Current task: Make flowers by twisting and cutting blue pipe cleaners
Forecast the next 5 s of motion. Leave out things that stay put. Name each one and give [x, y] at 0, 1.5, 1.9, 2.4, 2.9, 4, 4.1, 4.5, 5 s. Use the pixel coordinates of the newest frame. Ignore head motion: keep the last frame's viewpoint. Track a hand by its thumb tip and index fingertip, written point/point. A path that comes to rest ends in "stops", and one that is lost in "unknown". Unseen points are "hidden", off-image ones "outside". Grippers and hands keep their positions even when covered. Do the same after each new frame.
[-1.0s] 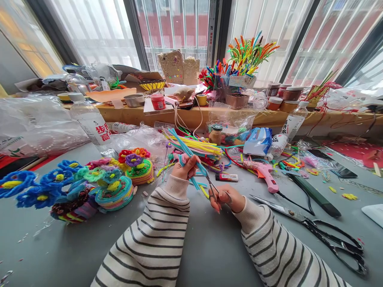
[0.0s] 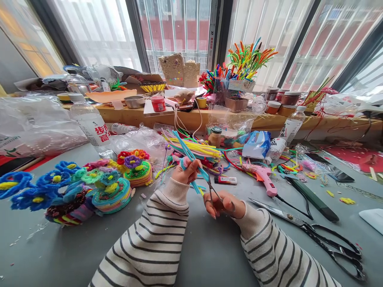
small silver scissors: [211, 191] [214, 187] [217, 186] [216, 187] [219, 184] [207, 180] stops
bunch of blue pipe cleaners: [189, 156] [186, 157] [185, 156] [185, 156] [183, 155] [191, 160] [190, 161] [180, 154] [187, 160]
left hand: [198, 161]/[199, 168] [201, 162]/[200, 168] [200, 161]/[199, 168] [199, 160]/[199, 166] [194, 156]/[196, 163] [202, 160]/[202, 169] [197, 157]/[197, 163] [187, 154]/[187, 158] [198, 159]/[200, 160]
right hand: [228, 199]/[215, 217] [231, 193]/[215, 213] [229, 185]/[223, 208] [220, 189]/[225, 206] [211, 186]/[212, 189] [218, 179]/[216, 184] [222, 175]/[219, 180] [234, 168]/[231, 172] [218, 177]/[217, 184]

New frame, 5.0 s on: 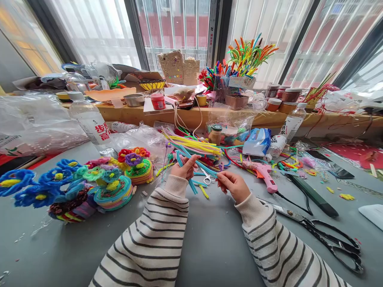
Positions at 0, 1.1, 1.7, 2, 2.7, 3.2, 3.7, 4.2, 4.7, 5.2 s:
bunch of blue pipe cleaners: [187, 157] [190, 159] [192, 159] [186, 156] [181, 156] [191, 159] [193, 159] [200, 163] [201, 163] [197, 162]
blue pipe cleaner piece: hidden [206, 174] [215, 166] [213, 166] [216, 174] [219, 167] [223, 176] [216, 174] [214, 179] [212, 175]
left hand: [198, 156]/[200, 157] [200, 157]/[199, 164] [205, 163]/[201, 167] [197, 157]/[193, 160] [194, 154]/[195, 158] [206, 163]/[203, 166] [208, 167]/[204, 169] [212, 173]/[210, 169] [212, 174]/[209, 172] [208, 169]/[204, 170]
right hand: [219, 174]/[217, 181] [213, 181]/[212, 180] [216, 177]/[218, 179] [219, 176]/[217, 170] [227, 180]/[224, 179] [238, 164]/[235, 162] [229, 167]/[229, 165] [220, 176]/[217, 175] [217, 177]/[216, 178] [215, 180]/[212, 172]

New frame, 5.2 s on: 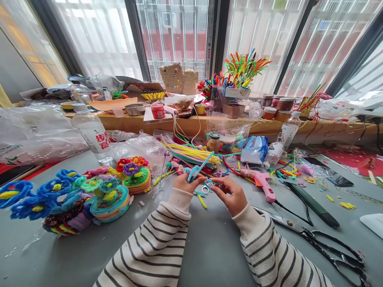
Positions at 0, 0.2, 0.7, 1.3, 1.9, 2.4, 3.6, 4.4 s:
bunch of blue pipe cleaners: [196, 171] [192, 170] [192, 170] [195, 170] [194, 168] [193, 168] [190, 169] [188, 168]
left hand: [206, 178]/[202, 179] [204, 176]/[199, 178] [202, 175]/[199, 178] [204, 177]/[202, 179] [201, 174]/[200, 177] [201, 173]/[200, 178] [202, 169]/[199, 181] [200, 168]/[199, 177]
right hand: [213, 189]/[210, 181] [211, 192]/[211, 176] [213, 190]/[210, 184] [215, 188]/[210, 184] [214, 188]/[212, 182] [215, 187]/[212, 186] [223, 181]/[223, 186] [225, 180]/[225, 183]

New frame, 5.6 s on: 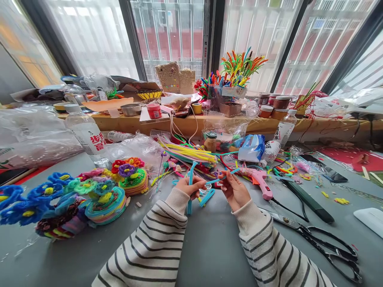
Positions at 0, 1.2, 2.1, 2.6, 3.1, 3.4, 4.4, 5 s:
bunch of blue pipe cleaners: [191, 176] [188, 173] [183, 172] [184, 172] [187, 171] [187, 171] [188, 171] [192, 173]
blue pipe cleaner piece: [220, 179] [208, 190] [209, 183] stops
left hand: [208, 182]/[205, 186] [205, 182]/[203, 182] [201, 176]/[199, 180] [201, 177]/[199, 181] [203, 180]/[201, 180] [203, 180]/[201, 179] [201, 177]/[198, 181] [199, 177]/[197, 179]
right hand: [227, 172]/[223, 172] [210, 188]/[208, 189] [209, 190]/[210, 179] [210, 188]/[211, 182] [213, 186]/[212, 181] [214, 185]/[212, 182] stops

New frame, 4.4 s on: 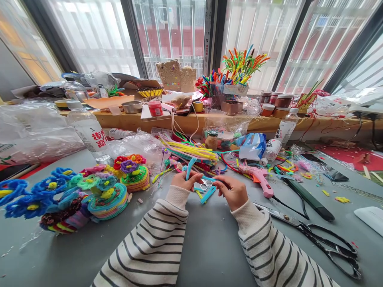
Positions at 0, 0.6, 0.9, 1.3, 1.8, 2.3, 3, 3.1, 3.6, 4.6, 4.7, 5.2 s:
left hand: [202, 174]/[199, 179] [201, 174]/[198, 176] [200, 173]/[199, 177] [201, 172]/[199, 177] [201, 170]/[203, 173] [205, 177]/[203, 179] [204, 176]/[201, 181] [204, 176]/[202, 180] [207, 182]/[205, 183] stops
right hand: [216, 182]/[213, 180] [215, 183]/[212, 181] [216, 182]/[213, 180] [217, 181]/[214, 179] [219, 180]/[217, 176] [219, 179]/[217, 175] [222, 175]/[222, 178] [223, 173]/[222, 176] [226, 173]/[225, 175] [224, 171]/[223, 172] stops

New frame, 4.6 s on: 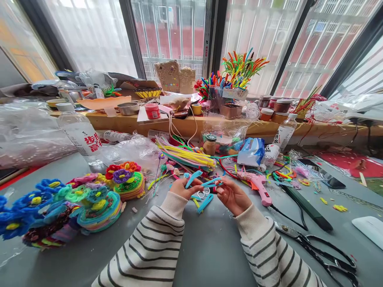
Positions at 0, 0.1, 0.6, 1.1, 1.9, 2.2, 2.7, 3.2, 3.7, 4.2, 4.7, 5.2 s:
bunch of blue pipe cleaners: [193, 178] [192, 178] [193, 179] [187, 175] [194, 180] [197, 181] [203, 193] [196, 180] [200, 182] stops
blue pipe cleaner piece: [212, 183] [212, 183] [212, 183] [212, 184] [211, 184] [214, 180] [218, 177] [206, 189] [209, 189] [211, 184] [211, 187] [208, 192]
left hand: [204, 187]/[202, 186] [203, 187]/[202, 186] [204, 189]/[203, 187] [204, 188]/[203, 188] [200, 188]/[197, 188] [200, 188]/[194, 184] [203, 199]/[197, 198] [208, 189]/[205, 191] [208, 190]/[208, 189] [208, 191]/[204, 190] stops
right hand: [223, 180]/[221, 180] [222, 180]/[221, 180] [223, 179]/[221, 180] [222, 180]/[220, 181] [220, 181]/[220, 183] [225, 179]/[224, 182] [230, 177]/[229, 180] [216, 184]/[215, 186] [218, 182]/[218, 183] [213, 188]/[213, 182] [214, 188]/[209, 186] [212, 189]/[210, 185]

